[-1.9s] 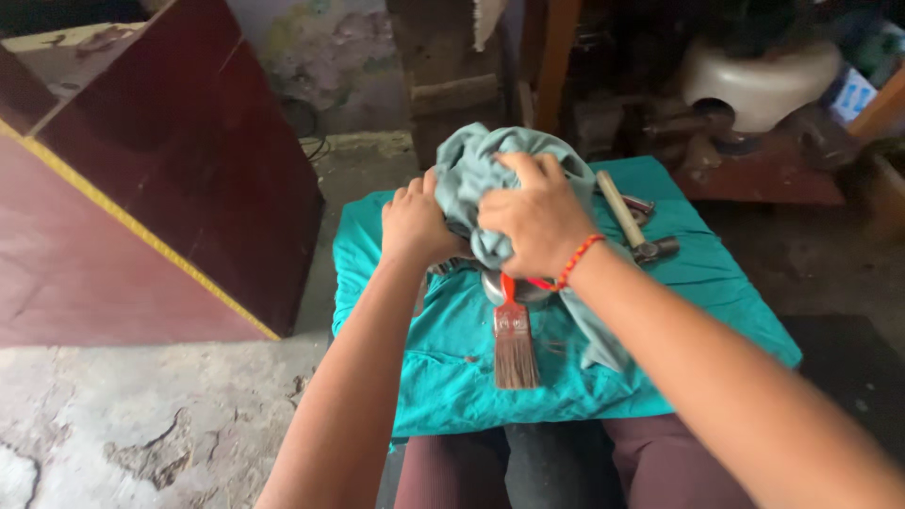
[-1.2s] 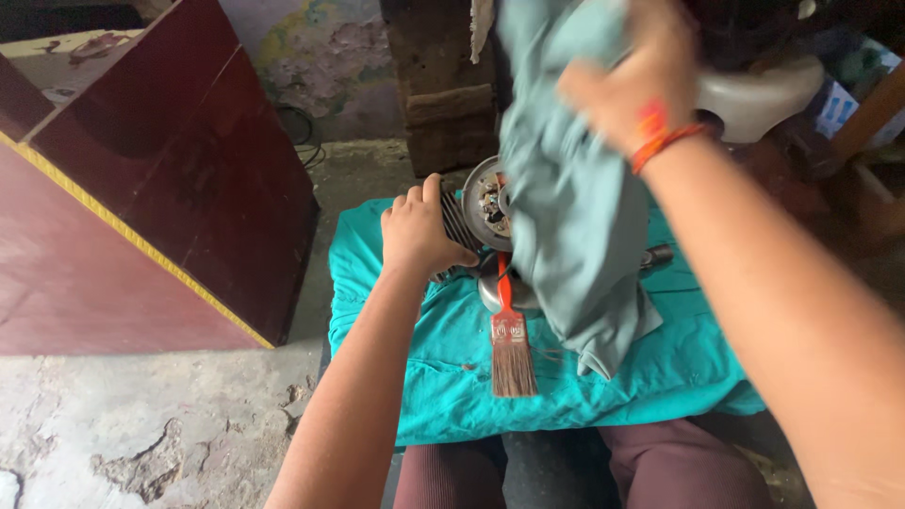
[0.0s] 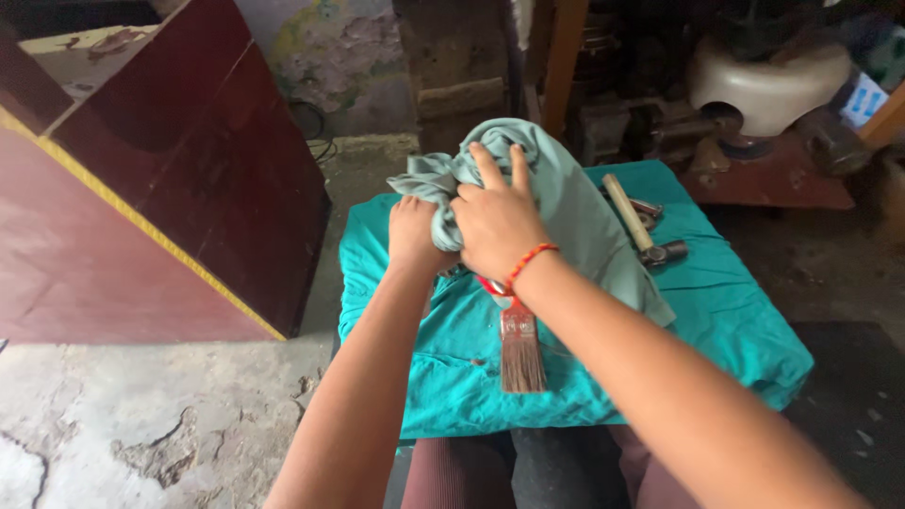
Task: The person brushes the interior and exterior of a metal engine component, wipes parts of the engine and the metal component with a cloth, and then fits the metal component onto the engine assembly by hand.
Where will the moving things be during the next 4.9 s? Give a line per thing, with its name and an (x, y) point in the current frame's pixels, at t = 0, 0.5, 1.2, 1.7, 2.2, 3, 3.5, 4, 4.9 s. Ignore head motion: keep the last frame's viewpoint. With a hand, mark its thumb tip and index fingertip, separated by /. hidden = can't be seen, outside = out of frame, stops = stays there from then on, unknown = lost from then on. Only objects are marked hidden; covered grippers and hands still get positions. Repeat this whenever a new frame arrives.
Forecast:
grey-green cloth: (552, 205) (522, 225) (719, 288) (755, 318) stops
orange-handled paintbrush: (519, 336) (519, 336) (519, 336) (519, 336) (549, 331) (644, 301) (638, 289) (642, 297) (610, 321)
small finned engine assembly: hidden (455, 213) (511, 212) (511, 214) (510, 211) (511, 212) (510, 214) (515, 214) (519, 214)
left hand: (462, 246)/(450, 209) (457, 231)/(434, 183) (475, 261)/(435, 191) (477, 261)/(437, 189) (476, 260)/(436, 189) (477, 263)/(433, 177) (472, 264)/(441, 165) (471, 261)/(448, 164) (476, 262)/(454, 168)
right hand: (469, 233)/(465, 218) (557, 216)/(536, 212) (737, 254)/(720, 214) (609, 278)/(589, 263) (529, 344)/(531, 306) (645, 316)/(635, 290) (647, 304)/(639, 265) (646, 312)/(635, 274) (514, 319)/(532, 282)

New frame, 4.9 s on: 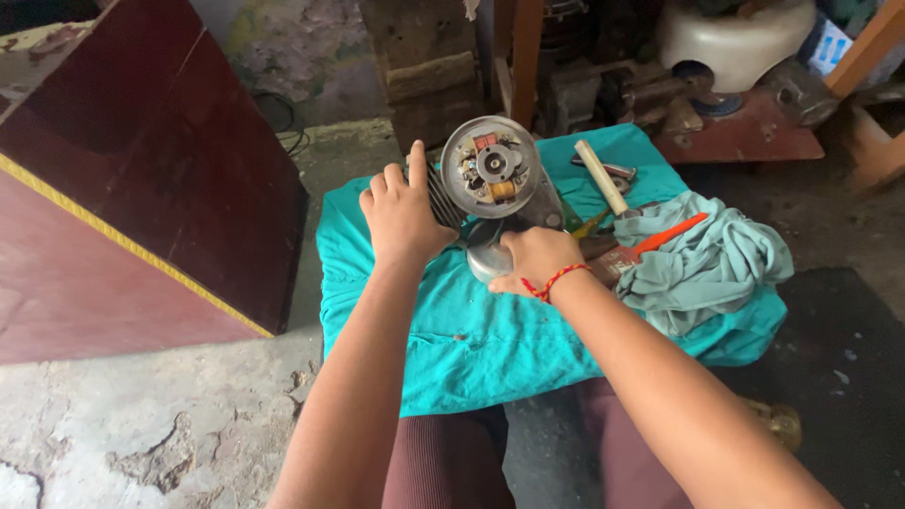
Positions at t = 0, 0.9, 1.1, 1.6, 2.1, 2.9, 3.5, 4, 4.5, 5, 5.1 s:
round silver flywheel cover: (501, 254) (596, 262) (650, 250) (656, 241) (636, 227) (551, 225) (480, 167) (481, 175) (480, 168) stops
small finned engine assembly: (488, 184) (474, 176) (474, 173) (473, 172) (474, 173) (482, 181) (440, 199) (442, 202) (444, 203) (439, 201) (437, 201)
right hand: (493, 291)/(509, 252) (661, 250)/(612, 226) (704, 234)/(652, 212) (720, 230)/(661, 208) (721, 241)/(657, 212) (550, 238)/(573, 248) (460, 194)/(486, 189) (465, 192)/(485, 180) (489, 121)/(498, 108) (490, 248)/(433, 120) (487, 242)/(424, 123)

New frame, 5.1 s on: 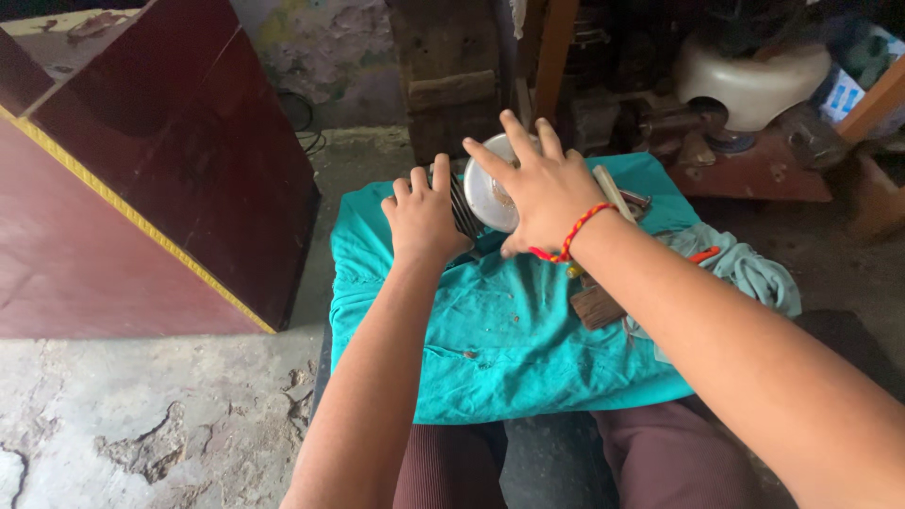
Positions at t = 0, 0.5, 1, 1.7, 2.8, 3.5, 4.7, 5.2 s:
left hand: (461, 246)/(440, 155) (461, 244)/(440, 156) (465, 243)/(441, 156) (465, 245)/(440, 155) (468, 248)/(448, 158) (469, 244)/(455, 154) (498, 126)/(494, 153) (508, 204)/(496, 139)
right hand: (513, 256)/(466, 136) (521, 234)/(479, 139) (518, 234)/(484, 138) (517, 232)/(478, 135) (550, 123)/(539, 155) (519, 122)/(525, 143) (538, 113)/(544, 147) (545, 109)/(546, 143)

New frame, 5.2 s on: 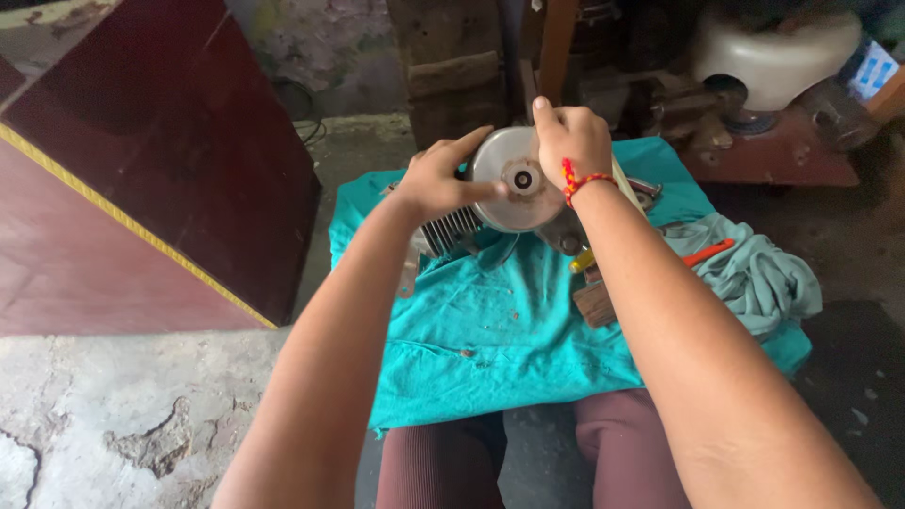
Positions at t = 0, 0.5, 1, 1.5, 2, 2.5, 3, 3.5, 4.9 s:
left hand: (503, 201)/(490, 131) (492, 192)/(488, 140) (466, 252)/(480, 142) (466, 251)/(469, 161) (464, 253)/(469, 162) (465, 247)/(462, 162) (470, 251)/(468, 163) (469, 248)/(471, 164) (464, 247)/(463, 164)
right hand: (541, 97)/(544, 133) (523, 208)/(489, 143) (548, 238)/(471, 165) (520, 248)/(495, 133) (547, 236)/(498, 138) (504, 233)/(544, 123) (545, 233)/(481, 153) (507, 242)/(526, 115) (512, 237)/(524, 118)

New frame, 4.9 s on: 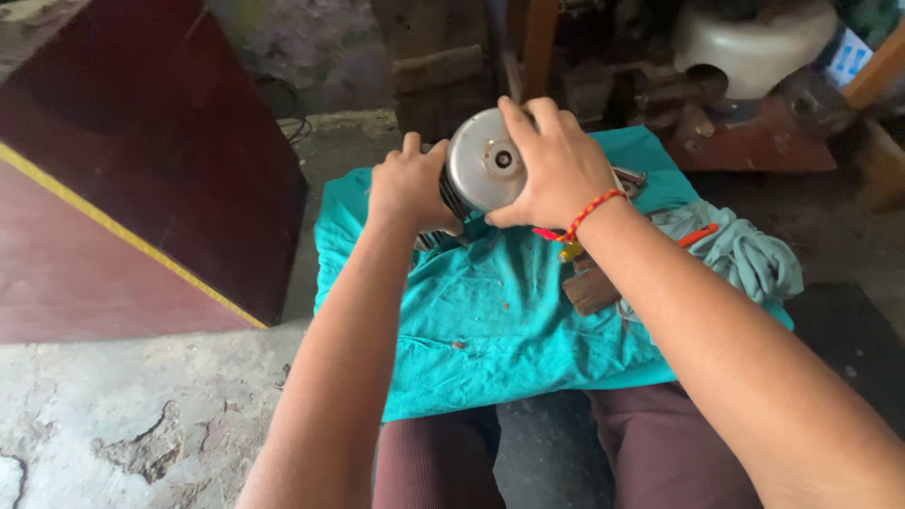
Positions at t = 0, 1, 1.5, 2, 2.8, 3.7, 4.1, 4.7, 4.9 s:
round silver flywheel cover: (498, 160) (494, 167) (480, 152) (482, 147) (491, 155) (501, 163) (495, 157) (488, 155) (482, 154)
left hand: (448, 236)/(445, 153) (442, 239)/(442, 149) (452, 178)/(427, 142) (455, 140)/(442, 139) (465, 149)/(447, 138) (477, 88)/(471, 129) (474, 81)/(463, 125) (465, 87)/(463, 123) (461, 84)/(459, 119)
right hand: (496, 225)/(504, 104) (490, 195)/(500, 101) (494, 144)/(500, 140) (520, 128)/(511, 126) (519, 134)/(518, 129) (522, 89)/(522, 124) (514, 82)/(523, 123) (583, 161)/(578, 152) (647, 219)/(638, 207)

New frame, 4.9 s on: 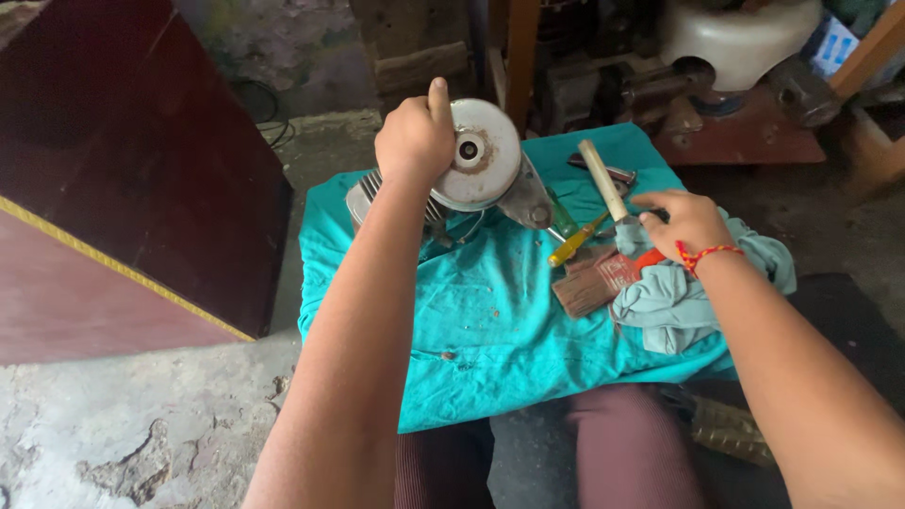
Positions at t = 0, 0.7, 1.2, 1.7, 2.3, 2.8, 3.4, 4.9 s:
round silver flywheel cover: (468, 153) (473, 156) (470, 155) (471, 151) (479, 156) (484, 163) (489, 172) (476, 158)
small round metal nut fitting: hidden (618, 193) (615, 200) (641, 181) (640, 190) (530, 85) (503, 93) (472, 158)
left hand: (442, 80)/(443, 116) (445, 81)/(446, 120) (444, 80)/(445, 120) (449, 81)/(453, 85) (467, 81)/(457, 101) (470, 78)/(470, 104) (498, 148)/(487, 101) (480, 221)/(456, 99)
right hand: (642, 215)/(633, 203) (620, 217)/(624, 175) (623, 200)/(618, 188) (653, 181)/(648, 177) (645, 187)/(642, 183) (544, 79)/(538, 84) (516, 77)/(519, 89) (482, 178)/(486, 161)

